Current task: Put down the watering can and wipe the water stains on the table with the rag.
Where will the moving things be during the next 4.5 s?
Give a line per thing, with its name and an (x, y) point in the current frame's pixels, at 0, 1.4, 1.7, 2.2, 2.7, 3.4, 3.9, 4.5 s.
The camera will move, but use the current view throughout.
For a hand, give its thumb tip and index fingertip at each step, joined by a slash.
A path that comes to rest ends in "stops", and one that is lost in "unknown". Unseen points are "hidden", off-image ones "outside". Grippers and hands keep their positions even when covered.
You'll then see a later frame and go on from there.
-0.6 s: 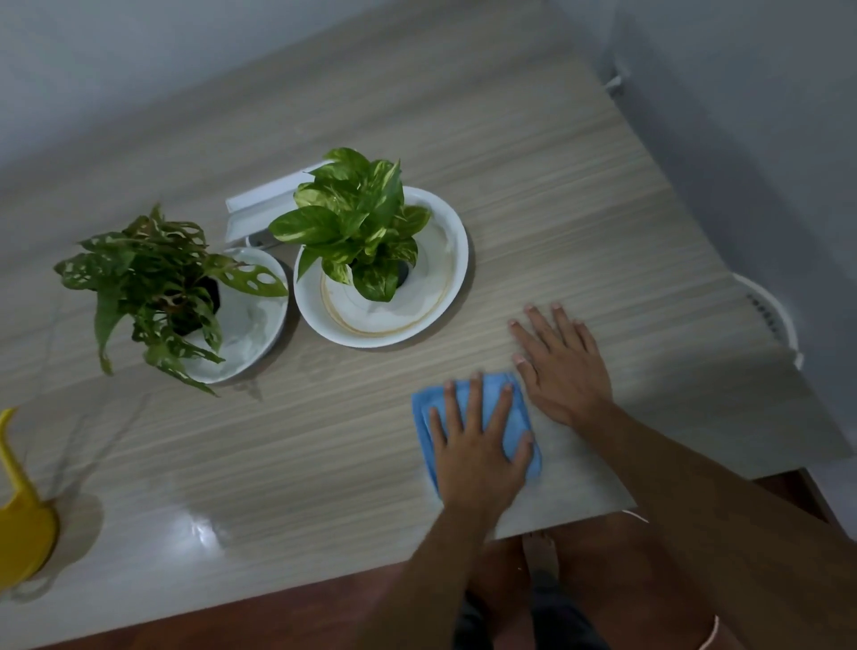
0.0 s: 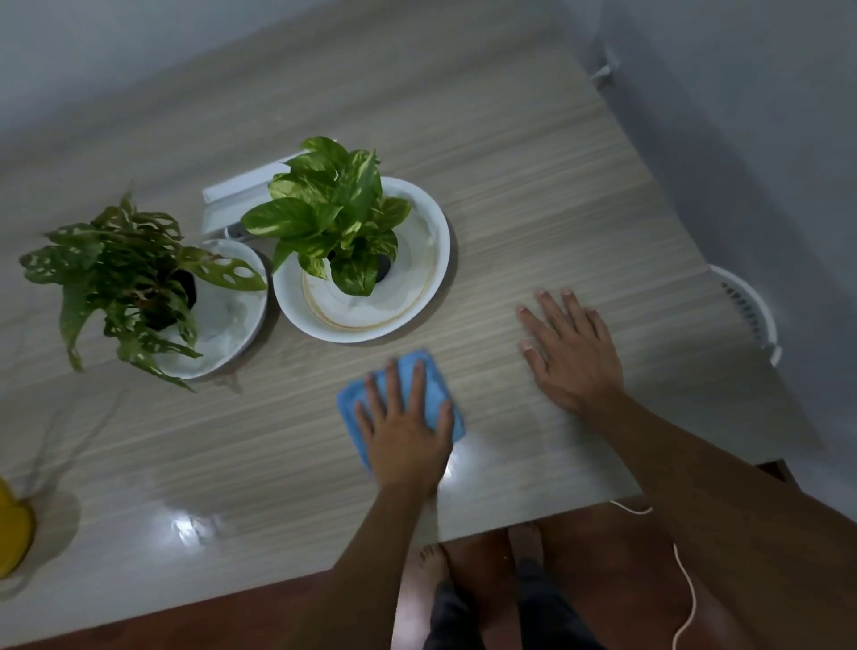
blue rag: (399, 410) (402, 463) (328, 430) (332, 476) (352, 453) (278, 485) (291, 490) (220, 465)
left hand: (443, 402)/(414, 364) (445, 452)/(416, 408) (371, 419)/(343, 383) (373, 462)/(344, 423) (402, 447)/(380, 400) (320, 468)/(289, 434) (335, 478)/(307, 438) (260, 460)/(241, 422)
right hand: (528, 343)/(527, 308) (527, 344)/(526, 309) (502, 350)/(507, 310) (428, 373)/(435, 332) (422, 374)/(433, 332) (423, 373)/(433, 329) (423, 376)/(433, 334) (291, 440)/(297, 394)

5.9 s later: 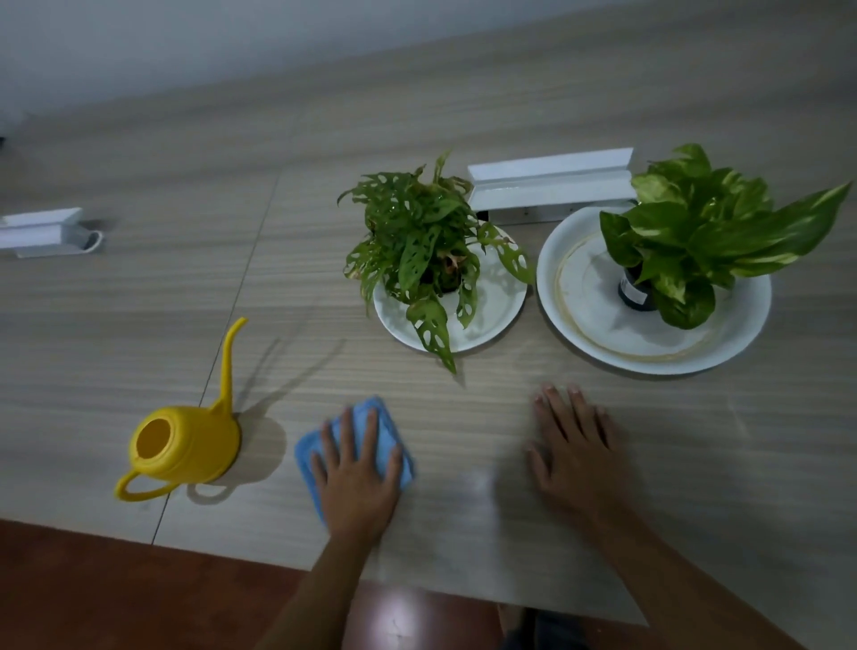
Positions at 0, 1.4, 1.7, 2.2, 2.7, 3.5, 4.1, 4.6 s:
blue rag: (352, 458) (333, 459) (306, 467) (355, 429) (350, 372) (346, 373) (311, 461) (372, 489)
left hand: (393, 446)/(365, 409) (377, 469)/(366, 417) (346, 467)/(331, 421) (398, 438)/(386, 390) (384, 374)/(374, 335) (381, 376)/(374, 337) (352, 460)/(334, 416) (419, 502)/(413, 446)
right hand: (532, 445)/(539, 400) (441, 417)/(465, 382) (441, 416)/(467, 380) (442, 416)/(468, 380) (442, 416)/(467, 381) (442, 418)/(468, 381) (442, 419)/(468, 382) (483, 421)/(504, 386)

